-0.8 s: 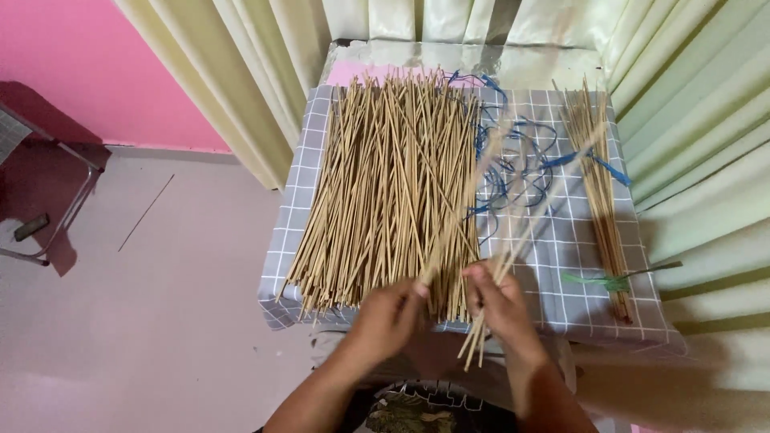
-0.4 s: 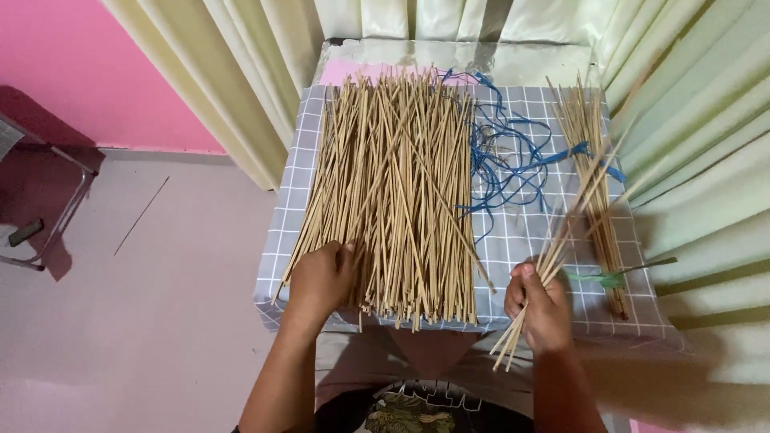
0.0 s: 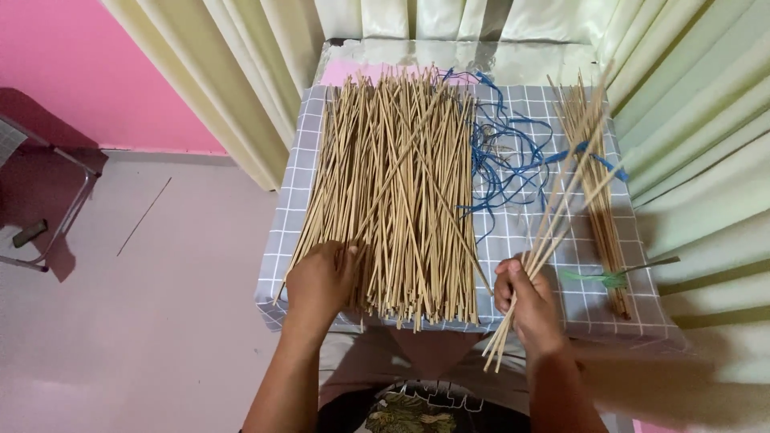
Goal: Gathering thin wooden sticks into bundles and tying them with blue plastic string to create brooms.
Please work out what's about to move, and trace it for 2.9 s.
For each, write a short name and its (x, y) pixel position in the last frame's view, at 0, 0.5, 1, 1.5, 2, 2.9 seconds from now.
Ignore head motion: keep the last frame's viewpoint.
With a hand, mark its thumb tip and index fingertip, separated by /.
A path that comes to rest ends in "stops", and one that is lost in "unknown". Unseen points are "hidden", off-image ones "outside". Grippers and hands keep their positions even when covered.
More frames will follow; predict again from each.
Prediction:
small bunch of thin wooden sticks: (551, 235) (471, 233) (494, 252) (470, 193) (440, 201) (493, 204)
thin wooden stick: hidden hidden (456, 233) (363, 152) (367, 147) hidden
left hand: (356, 253)/(346, 255) (459, 324)/(459, 334) (430, 302)/(441, 309) (332, 278)/(345, 295) (327, 280)/(344, 288) (331, 254)/(315, 250)
right hand: (516, 261)/(498, 269) (459, 270)/(423, 268) (460, 279)/(425, 275) (470, 193)/(475, 169) (428, 201)/(435, 180) (490, 211)/(502, 187)

